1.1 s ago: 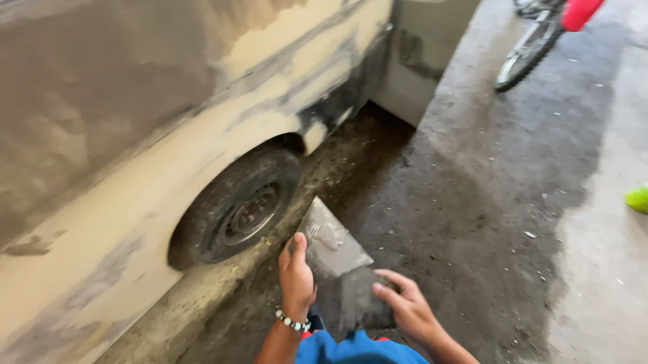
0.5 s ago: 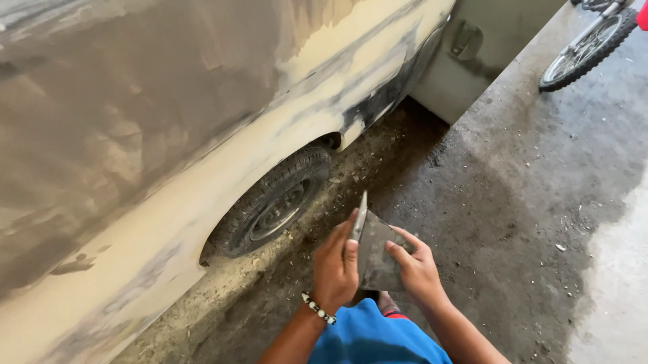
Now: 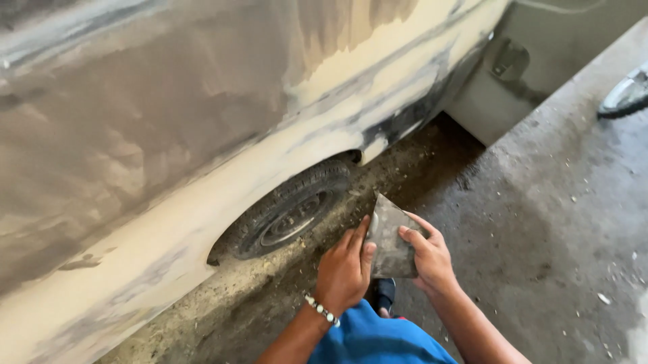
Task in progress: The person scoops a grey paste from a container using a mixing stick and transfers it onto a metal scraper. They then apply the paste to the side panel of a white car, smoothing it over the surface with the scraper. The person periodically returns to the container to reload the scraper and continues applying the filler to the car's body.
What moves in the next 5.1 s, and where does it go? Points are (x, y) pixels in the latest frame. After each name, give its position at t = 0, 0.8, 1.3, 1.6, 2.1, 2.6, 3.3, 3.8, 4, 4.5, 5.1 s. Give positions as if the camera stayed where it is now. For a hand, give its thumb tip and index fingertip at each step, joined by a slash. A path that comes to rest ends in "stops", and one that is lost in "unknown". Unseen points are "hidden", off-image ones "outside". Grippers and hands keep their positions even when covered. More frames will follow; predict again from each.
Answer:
light grey metal scraper: (362, 242) (381, 202) (374, 197) (380, 200) (400, 234) (368, 199) (364, 184) (338, 174) (341, 172) (379, 165) (337, 208)
dark stained metal scraper: (392, 241) (428, 183) (436, 205) (440, 223) (468, 206) (428, 186) (446, 183) (421, 207) (406, 204) (396, 196) (410, 149)
left hand: (372, 244)/(365, 217) (347, 196)/(359, 188) (345, 182)/(358, 187) (350, 178)/(364, 185) (384, 199)/(407, 217) (341, 175)/(359, 183) (331, 174)/(347, 173) (301, 170)/(319, 168) (316, 181)/(332, 187) (380, 195)/(374, 171) (309, 214)/(323, 225)
right hand: (401, 231)/(394, 216) (441, 186)/(439, 168) (421, 207)/(420, 183) (422, 230)/(424, 196) (484, 184)/(470, 179) (443, 175)/(446, 177) (472, 185)/(478, 166) (438, 202)/(433, 193) (425, 198)/(419, 186) (398, 193)/(395, 177) (427, 143)/(428, 123)

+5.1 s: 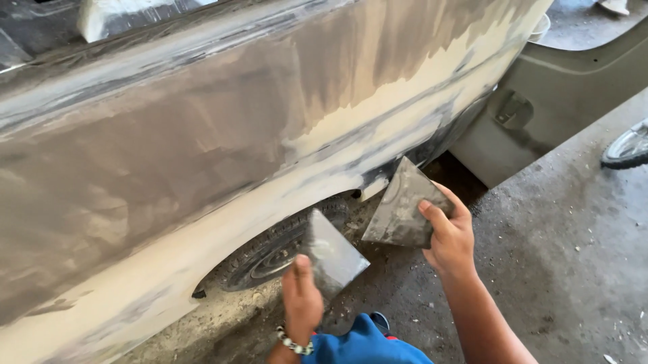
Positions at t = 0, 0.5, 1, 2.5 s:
light grey metal scraper: (330, 257) (349, 241) (348, 225) (350, 239)
dark stained metal scraper: (405, 208) (398, 240) (430, 223) (406, 209)
left hand: (302, 263)/(315, 273) (310, 237)/(328, 232) (312, 234)/(325, 220) (308, 239)/(325, 231)
right hand: (422, 205)/(424, 183) (409, 263)/(390, 234) (437, 229)/(426, 205) (425, 204)/(412, 193)

